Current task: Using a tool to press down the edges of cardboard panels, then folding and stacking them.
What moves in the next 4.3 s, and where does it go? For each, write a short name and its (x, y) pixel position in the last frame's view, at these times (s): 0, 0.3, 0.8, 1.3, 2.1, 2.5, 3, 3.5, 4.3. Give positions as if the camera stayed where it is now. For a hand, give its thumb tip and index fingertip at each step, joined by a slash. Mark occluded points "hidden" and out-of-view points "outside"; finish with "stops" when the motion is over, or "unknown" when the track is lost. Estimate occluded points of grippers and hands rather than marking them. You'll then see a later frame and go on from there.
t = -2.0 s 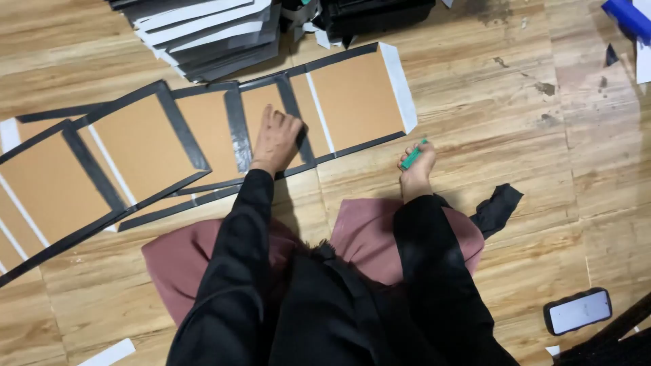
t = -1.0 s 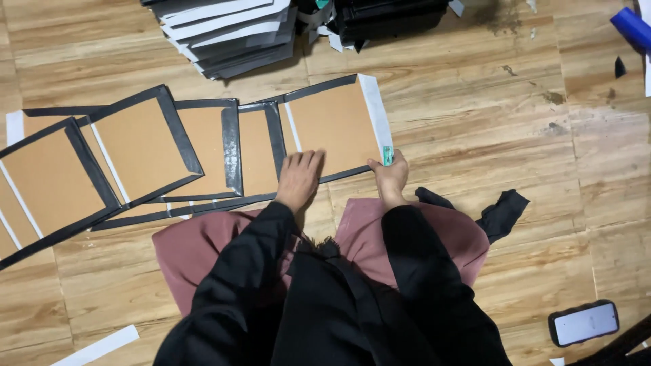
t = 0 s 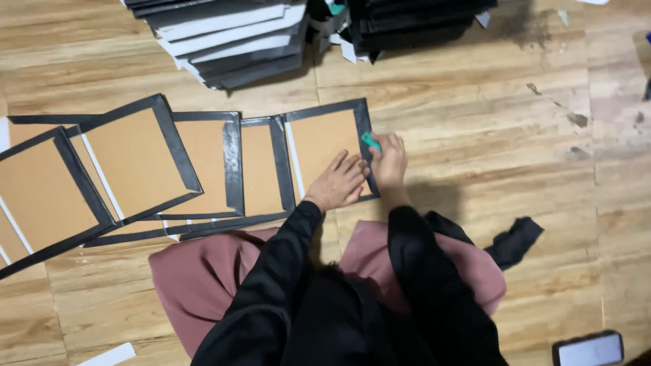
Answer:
green pressing tool: (371, 142) (359, 107) (376, 192) (381, 183) (370, 165) (408, 198) (366, 215) stops
black-edged cardboard panel: (320, 153) (321, 151) (317, 160) (317, 157) (317, 151) (318, 169) stops
left hand: (364, 188)/(368, 171) (363, 186)/(366, 174) (359, 182)/(364, 170) (349, 203)/(356, 181) (348, 200)/(349, 176) (291, 206)/(273, 181) (279, 227)/(261, 200) (274, 232)/(253, 202) (276, 236)/(250, 209)
right hand: (370, 147)/(373, 137) (360, 116)/(362, 104) (376, 199)/(378, 190) (380, 191)/(385, 179) (370, 173)/(370, 162) (407, 212)/(419, 187) (319, 211)/(320, 200) (276, 190)/(300, 175) (283, 203)/(301, 192)

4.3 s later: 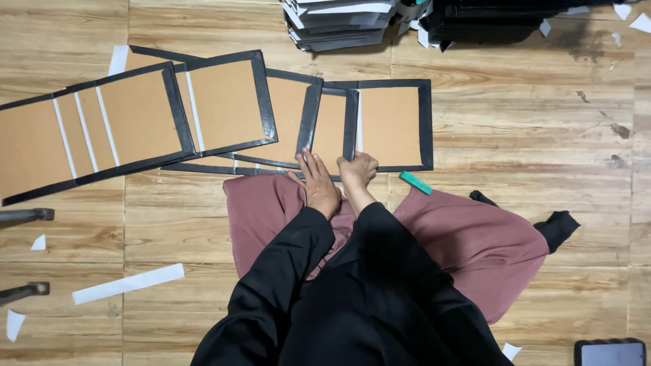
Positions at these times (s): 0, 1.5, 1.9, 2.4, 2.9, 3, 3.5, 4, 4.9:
green pressing tool: (415, 182) (419, 168) (434, 106) (430, 147) (425, 166) (386, 171) (313, 146) (347, 139) (456, 142)
black-edged cardboard panel: (333, 124) (364, 123) (363, 110) (355, 115) (359, 121) stops
black-edged cardboard panel: (290, 117) (290, 117) (290, 117) (290, 117) (290, 117) (291, 109) (289, 109) (301, 111) (343, 129)
left hand: (332, 188)/(315, 158) (388, 175)/(389, 146) (388, 174)/(390, 148) (387, 176)/(388, 148) (332, 137)/(306, 111) (310, 143)/(288, 124) (299, 171)/(293, 146) (320, 180)/(314, 146) (397, 175)/(399, 139)
right hand: (341, 162)/(357, 156) (417, 177)/(424, 168) (431, 115)/(442, 108) (430, 157)/(438, 147) (423, 165)/(435, 142) (384, 168)/(384, 153) (303, 147)/(317, 142) (327, 145)/(337, 140) (456, 147)/(456, 136)

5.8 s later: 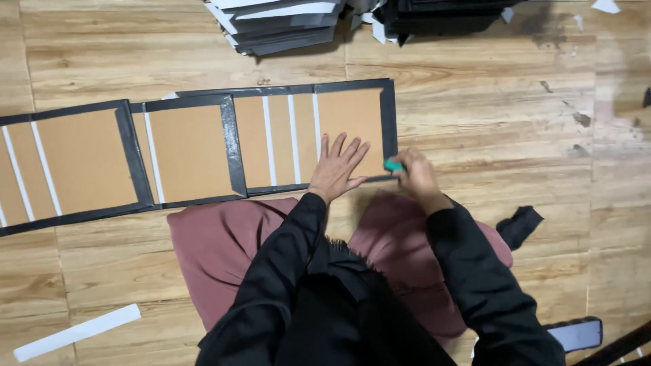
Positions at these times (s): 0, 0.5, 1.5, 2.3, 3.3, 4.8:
green pressing tool: (394, 166) (424, 127) (297, 177) (300, 126) (445, 163) (445, 163)
black-edged cardboard panel: (39, 170) (39, 170) (23, 173) (186, 127) (291, 142) (270, 149)
left hand: (367, 179)/(370, 144) (380, 171)/(397, 156) (140, 143)/(107, 132) (242, 157)/(238, 135) (270, 117)/(249, 91) (206, 187)/(165, 206)
right hand: (391, 175)/(393, 161) (415, 131)/(425, 118) (286, 159)/(289, 145) (289, 133)/(293, 126) (382, 135)/(397, 133) (375, 170)/(382, 157)

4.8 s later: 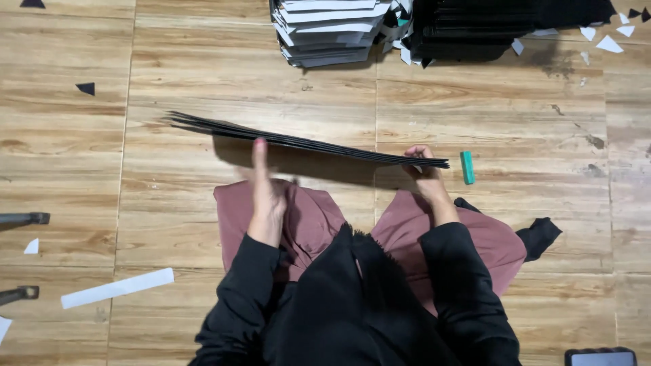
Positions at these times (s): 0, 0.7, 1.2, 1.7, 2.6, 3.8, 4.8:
green pressing tool: (467, 167) (467, 167) hidden hidden hidden (425, 169) (420, 153)
black-edged cardboard panel: (310, 148) (263, 116) outside outside outside hidden outside
left hand: (269, 142)/(228, 165) (215, 89)/(208, 81) outside (223, 115)/(221, 108) (272, 144)/(270, 131) (318, 108)/(319, 80) outside
right hand: (403, 164)/(410, 152) (377, 210)/(358, 195) outside outside (435, 139)/(455, 110) (419, 157)/(420, 163) (413, 159)/(419, 144)

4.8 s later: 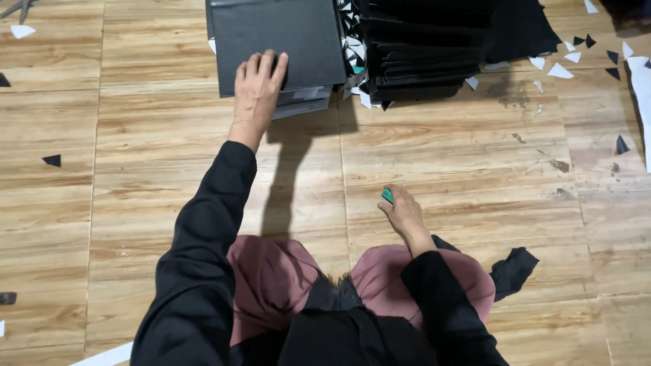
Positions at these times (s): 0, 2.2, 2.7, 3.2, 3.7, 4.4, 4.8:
black-edged cardboard panel: (277, 43) hidden hidden hidden (268, 16) (255, 33) (255, 33)
left hand: (267, 72)/(283, 55) (235, 88)/(246, 82) (264, 200)/(265, 187) (256, 194)/(259, 184) (201, 27)/(201, 26) (293, 81)/(262, 52) (351, 246)/(347, 214)

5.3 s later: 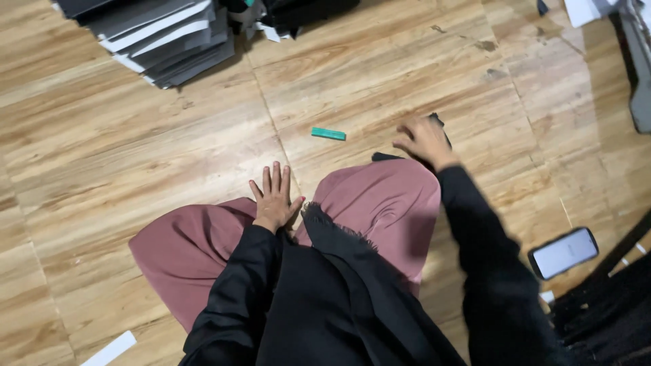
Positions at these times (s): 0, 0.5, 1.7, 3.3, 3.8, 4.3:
green pressing tool: (329, 133) (347, 129) hidden hidden (471, 235) (471, 235)
bunch of cardboard panels with white flaps: hidden hidden hidden (422, 60) (400, 60) (315, 34)
left hand: (305, 197)/(288, 168) (309, 201)/(293, 172) (305, 201)/(290, 169) (398, 125)/(402, 128) (380, 133)/(387, 136) (218, 137)/(264, 116)
right hand: (390, 141)/(398, 127) (361, 142)/(348, 124) (537, 136)/(501, 122) (378, 36)/(385, 16) (419, 67)/(416, 40) unknown

